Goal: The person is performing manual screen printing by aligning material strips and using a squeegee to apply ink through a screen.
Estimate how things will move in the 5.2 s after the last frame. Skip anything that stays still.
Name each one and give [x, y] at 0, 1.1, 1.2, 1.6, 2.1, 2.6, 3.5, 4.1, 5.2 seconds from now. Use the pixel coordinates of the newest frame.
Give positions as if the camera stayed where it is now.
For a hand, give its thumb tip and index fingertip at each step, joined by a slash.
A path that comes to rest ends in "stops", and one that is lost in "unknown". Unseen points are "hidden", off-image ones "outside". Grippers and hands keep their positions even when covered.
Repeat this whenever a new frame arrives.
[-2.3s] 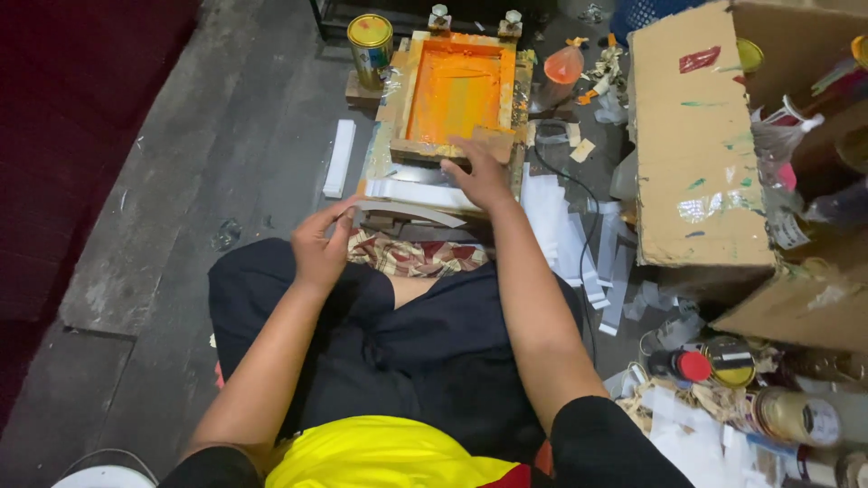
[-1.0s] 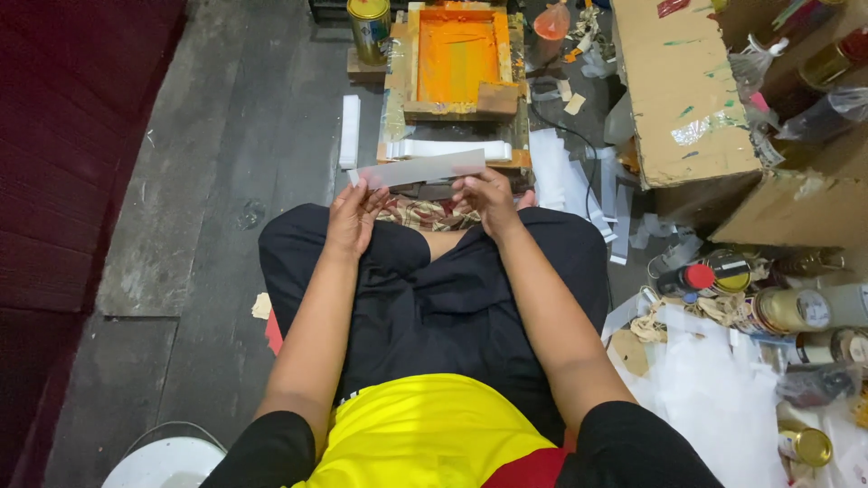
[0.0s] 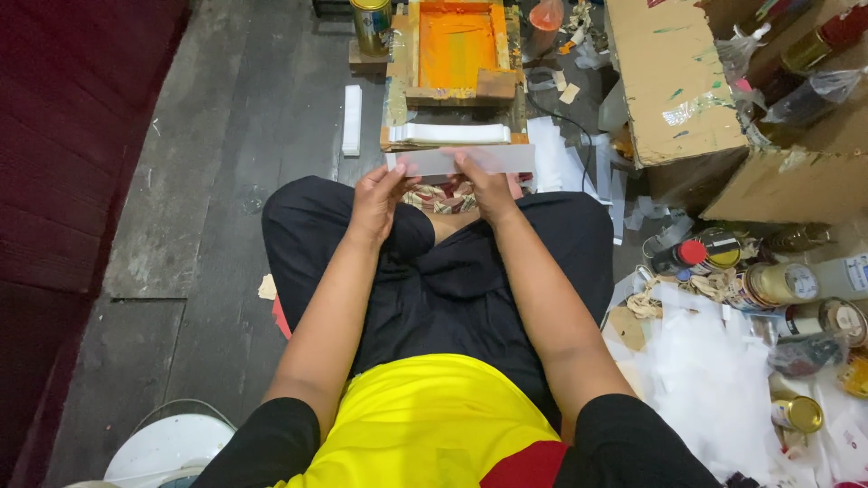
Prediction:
translucent white strip: [458, 161] [439, 183] [438, 183] [483, 172] [481, 146] [420, 150] [431, 135] [432, 136] [419, 136]
left hand: [400, 169]/[402, 163] [369, 194]/[368, 193] [368, 189]/[369, 191] [405, 172]/[401, 171] [415, 142]/[412, 144] [372, 162]/[367, 162] [378, 140]/[376, 141] [384, 150]/[383, 154] [363, 142]/[364, 146]
right hand: [455, 152]/[456, 159] [476, 172]/[466, 177] [475, 178]/[465, 177] [517, 178]/[506, 175] [521, 143]/[505, 142] [439, 141]/[439, 145] [450, 130]/[449, 131] [455, 123]/[449, 123] [456, 127]/[452, 121]

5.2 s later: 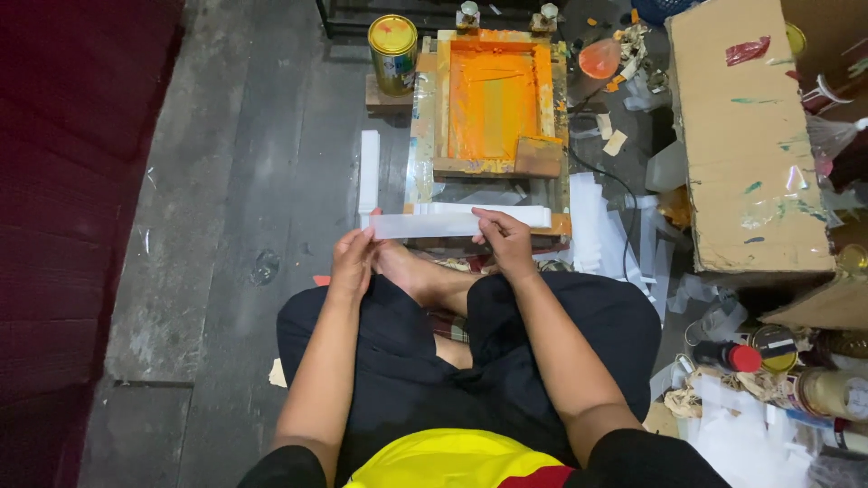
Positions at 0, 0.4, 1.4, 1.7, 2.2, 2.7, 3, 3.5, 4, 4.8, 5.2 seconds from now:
translucent white strip: [437, 225] [408, 244] [432, 239] [437, 238] [454, 250] [469, 254] [485, 256] [527, 249] [479, 234] [468, 241] [477, 251]
left hand: [373, 229]/[373, 233] [433, 249]/[369, 216] [379, 240]/[376, 238] [381, 247]/[375, 241] [371, 257]/[377, 244] [406, 271]/[399, 258] [428, 267]/[418, 254] [481, 258]/[472, 252] [425, 239]/[423, 236] [468, 247]/[421, 210] [529, 246]/[534, 223]
right hand: [479, 219]/[475, 208] [460, 245]/[454, 232] [487, 235]/[487, 227] [486, 242]/[486, 237] [508, 259]/[502, 250] [535, 254]/[539, 224] [495, 266]/[482, 234] [486, 255]/[479, 244] [526, 230]/[520, 221] [536, 231]/[533, 220] [525, 242]/[525, 234]

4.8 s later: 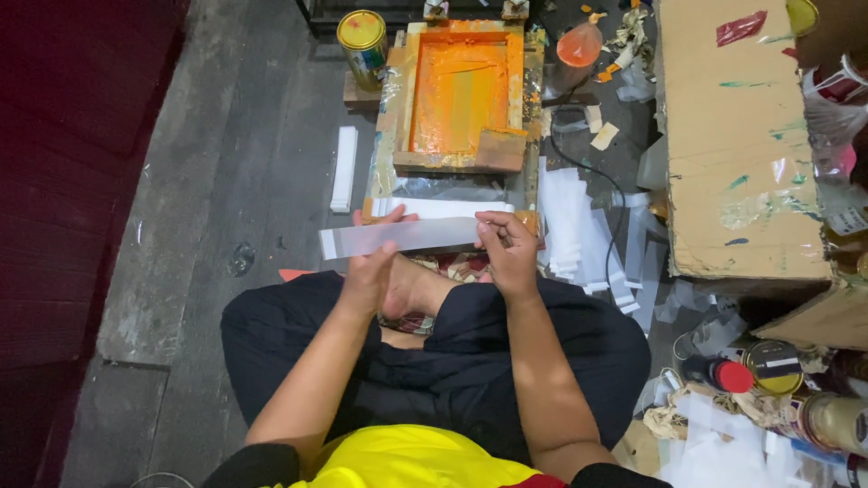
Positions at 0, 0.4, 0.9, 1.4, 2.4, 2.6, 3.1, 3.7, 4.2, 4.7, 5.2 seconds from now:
translucent white strip: [403, 236] [407, 247] [418, 241] [410, 230] [382, 240] [361, 208] [334, 145] [344, 159] [348, 165] [356, 174] [359, 179]
left hand: [392, 243]/[357, 204] [458, 243]/[467, 217] [453, 224]/[448, 217] [404, 220]/[355, 208] [333, 254]/[330, 247] [316, 217]/[306, 208] [321, 194]/[323, 187] [341, 199]/[341, 187] [360, 213]/[348, 182] [363, 215]/[357, 187] [361, 219]/[360, 193]
right hand: [480, 226]/[478, 215] [464, 238]/[464, 230] [471, 234]/[471, 227] [486, 224]/[488, 217] [440, 239]/[442, 230] [417, 207]/[415, 199] [351, 109]/[346, 104] [360, 128]/[355, 127] [356, 131]/[353, 127] [355, 151]/[351, 130] [355, 157]/[355, 138]

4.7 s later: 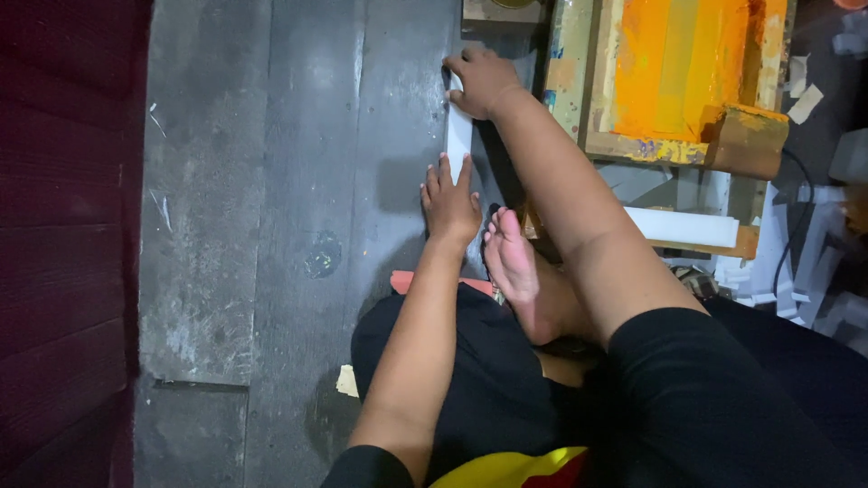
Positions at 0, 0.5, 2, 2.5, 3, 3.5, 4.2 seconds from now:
left hand: [471, 198]/[465, 157] [467, 202]/[465, 163] [471, 195]/[467, 163] [471, 196]/[468, 163] [474, 199]/[466, 163] [475, 204]/[476, 170] [480, 205]/[477, 173]

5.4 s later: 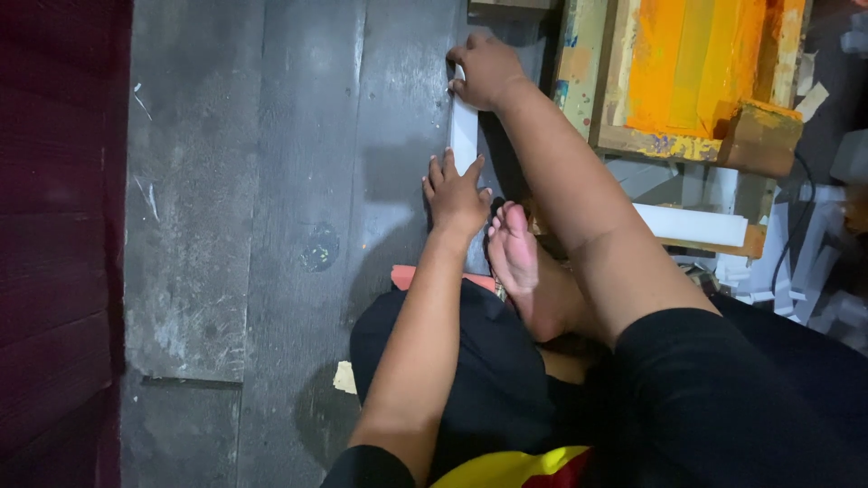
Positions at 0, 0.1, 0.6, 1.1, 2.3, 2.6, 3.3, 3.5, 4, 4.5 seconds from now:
translucent white strip: [464, 133] [465, 131] [459, 131] [460, 132] [462, 119] [462, 112] [453, 136] stops
translucent white strip: hidden hidden hidden hidden hidden hidden [635, 251] [635, 251] [641, 234] [642, 233]
left hand: [483, 194]/[478, 159] [484, 193]/[478, 158] [482, 196]/[475, 160] [486, 193]/[476, 160] [458, 156]/[450, 138] [472, 156]/[452, 127] [588, 274]/[593, 236] [603, 270]/[615, 224] [605, 255]/[602, 214] [601, 253]/[601, 214]
right hand: [458, 83]/[453, 54] [459, 82]/[453, 51] [452, 85]/[450, 53] [448, 86]/[449, 58] [455, 114]/[450, 81] [564, 219]/[561, 190] [679, 262]/[707, 218] [676, 263]/[702, 217] [682, 248]/[683, 216] [681, 245]/[693, 197]

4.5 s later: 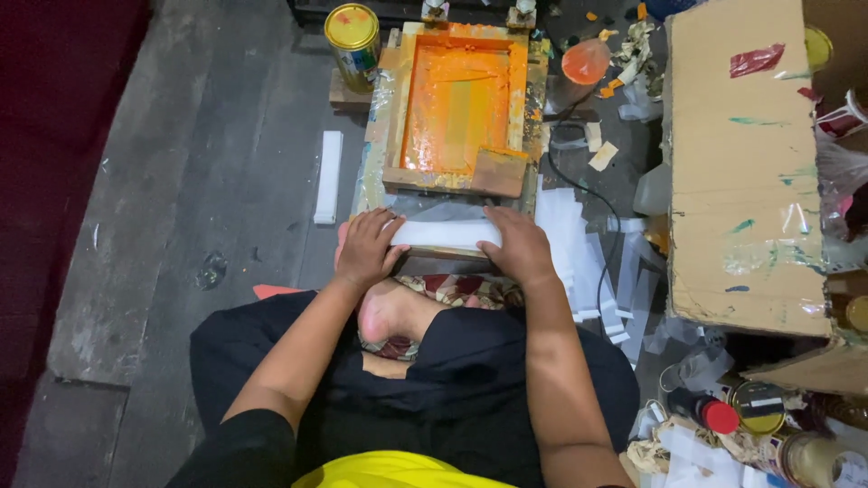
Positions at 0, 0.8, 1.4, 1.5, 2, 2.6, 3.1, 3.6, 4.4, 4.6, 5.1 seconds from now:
translucent white strip: [442, 232] [438, 234] [437, 226] [437, 226] [436, 250] [448, 251] [449, 256] [453, 263] [465, 278] [428, 267] [395, 270]
left hand: [408, 246]/[404, 216] [413, 248]/[410, 220] [400, 233]/[402, 208] [395, 232]/[391, 205] [377, 252]/[374, 235] [390, 259]/[386, 241] [406, 260]/[407, 244] [370, 257]/[396, 223] [398, 263]/[416, 249] [347, 266]/[364, 232] [320, 267]/[341, 232]
right hand: [483, 245]/[484, 207] [477, 235]/[477, 208] [478, 236]/[478, 233] [481, 236]/[480, 233] [478, 254]/[478, 246] [475, 255]/[467, 234] [471, 257]/[464, 231] [481, 255]/[467, 233] [450, 265]/[429, 250] [472, 254]/[453, 236] [473, 259]/[460, 237]

